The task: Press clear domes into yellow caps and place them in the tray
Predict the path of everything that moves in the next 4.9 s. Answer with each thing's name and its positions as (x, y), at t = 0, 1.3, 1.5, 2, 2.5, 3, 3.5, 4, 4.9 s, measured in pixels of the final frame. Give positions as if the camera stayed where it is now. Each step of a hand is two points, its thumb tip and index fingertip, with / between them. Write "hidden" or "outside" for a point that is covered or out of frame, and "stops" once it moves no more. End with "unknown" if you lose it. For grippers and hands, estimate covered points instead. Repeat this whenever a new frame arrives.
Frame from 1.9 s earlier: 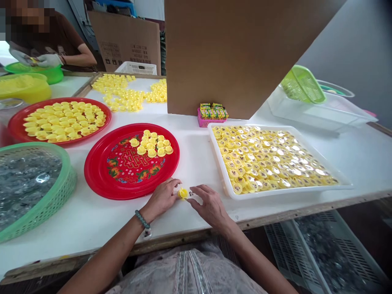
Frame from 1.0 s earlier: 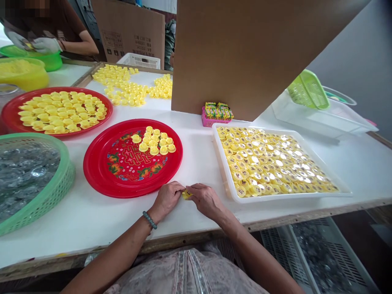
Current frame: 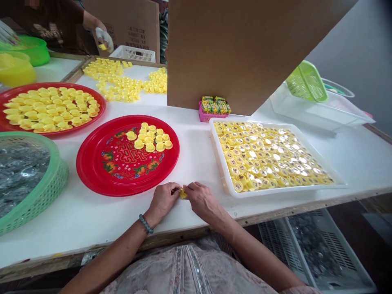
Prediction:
clear plastic dome: (183, 192) (187, 193) (186, 194) (192, 192) (191, 189) (188, 191) (186, 192) (183, 193) (186, 190)

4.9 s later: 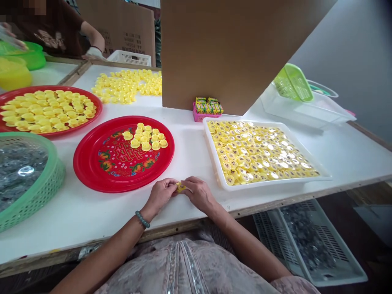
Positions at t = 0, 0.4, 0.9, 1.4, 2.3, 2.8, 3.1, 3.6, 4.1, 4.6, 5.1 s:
clear plastic dome: (181, 185) (182, 186) (183, 185) (189, 185) (189, 192) (191, 188) (188, 190) (187, 186) (184, 186) stops
left hand: (180, 185)/(181, 184) (185, 184)/(181, 185) (183, 185)/(180, 183) (178, 184)/(178, 184) (186, 196)/(192, 192) (188, 194)/(192, 190) (187, 191)/(188, 190) (174, 190)/(180, 184) (178, 187)/(184, 187) stops
right hand: (184, 189)/(180, 185) (185, 191)/(181, 190) (185, 193)/(186, 176) (187, 188)/(187, 181) (190, 193)/(192, 182) (189, 194)/(191, 181) (188, 195)/(187, 185) stops

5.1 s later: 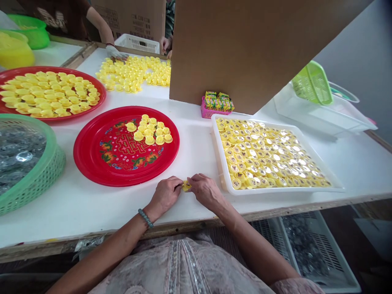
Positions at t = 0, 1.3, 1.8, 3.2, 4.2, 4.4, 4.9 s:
left hand: (180, 186)/(186, 187) (179, 188)/(183, 188) (179, 188)/(183, 189) (180, 183)/(180, 185) (187, 188)/(182, 186) (189, 189)/(183, 187) (182, 183)/(181, 186)
right hand: (190, 187)/(186, 183) (187, 192)/(182, 185) (185, 192)/(184, 187) (185, 193)/(183, 180) (186, 192)/(185, 192) (186, 192)/(185, 191) (185, 195)/(183, 188)

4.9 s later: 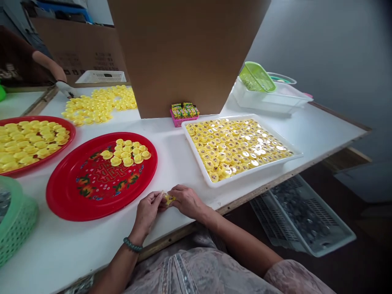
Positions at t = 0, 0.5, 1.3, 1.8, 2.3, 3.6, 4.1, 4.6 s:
yellow plastic cap: (168, 199) (172, 201) (229, 162) (227, 162) hidden hidden hidden hidden
clear plastic dome: (169, 198) (173, 200) (229, 161) (227, 161) hidden hidden hidden hidden
left hand: (163, 194)/(165, 196) (165, 194)/(163, 194) (166, 194)/(163, 196) (166, 194)/(164, 195) (168, 194)/(166, 195) (17, 220)/(7, 211) outside/(1, 218) outside
right hand: (171, 203)/(167, 198) (175, 207)/(173, 201) (229, 164)/(230, 163) (229, 160)/(228, 164) (229, 161)/(223, 158) unknown

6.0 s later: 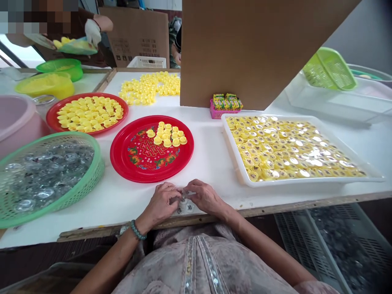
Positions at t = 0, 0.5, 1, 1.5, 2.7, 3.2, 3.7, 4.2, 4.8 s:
yellow plastic cap: (157, 140) (157, 140) (157, 140) (157, 140) (157, 140) (157, 140) (160, 137) (201, 176) (205, 183)
clear plastic dome: hidden (192, 188) (193, 183) (200, 181) (196, 180) (207, 179) (207, 181) (220, 181) (214, 184)
left hand: (176, 201)/(183, 200) (189, 197)/(194, 200) (193, 184)/(187, 165) (199, 181)/(195, 168) (199, 178)/(194, 182) (159, 139)/(160, 134) (161, 139)/(160, 133) (207, 176)/(206, 172) (204, 184)/(207, 181)
right hand: (193, 195)/(182, 190) (189, 186)/(189, 189) (195, 190)/(191, 178) (199, 185)/(199, 178) (200, 185)/(195, 179) (205, 181)/(206, 177) (206, 184)/(206, 178) (218, 187)/(219, 180) (212, 188)/(211, 182)

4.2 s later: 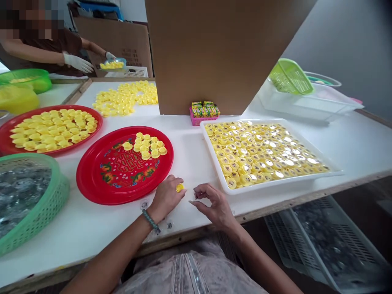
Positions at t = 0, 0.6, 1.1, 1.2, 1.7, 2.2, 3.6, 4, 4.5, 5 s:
yellow plastic cap: (179, 188) (184, 195) (181, 196) (181, 196) (182, 195) (192, 198) hidden hidden hidden hidden
clear plastic dome: (195, 194) (192, 196) (183, 195) (183, 194) (182, 194) (194, 198) hidden hidden hidden hidden
yellow plastic cap: (146, 155) (146, 155) (146, 155) (146, 155) (146, 155) (146, 155) (146, 155) (145, 153) (180, 190) (181, 191)
clear plastic dome: hidden hidden hidden hidden hidden hidden (170, 206) (188, 195) (196, 201) (185, 199)
left hand: (185, 189)/(184, 183) (181, 198)/(186, 193) (179, 194)/(184, 192) (179, 194)/(184, 193) (185, 195)/(181, 194) (190, 194)/(184, 191) (140, 161)/(140, 158) (148, 156)/(146, 152) (182, 191)/(181, 188) (188, 200)/(189, 202)
right hand: (194, 201)/(194, 193) (190, 201)/(189, 195) (185, 198)/(185, 196) (185, 198)/(185, 197) (186, 197)/(187, 200) (195, 202)/(195, 199) (173, 212)/(172, 217) (189, 195)/(187, 196) (195, 200)/(194, 195) (187, 201)/(187, 199)

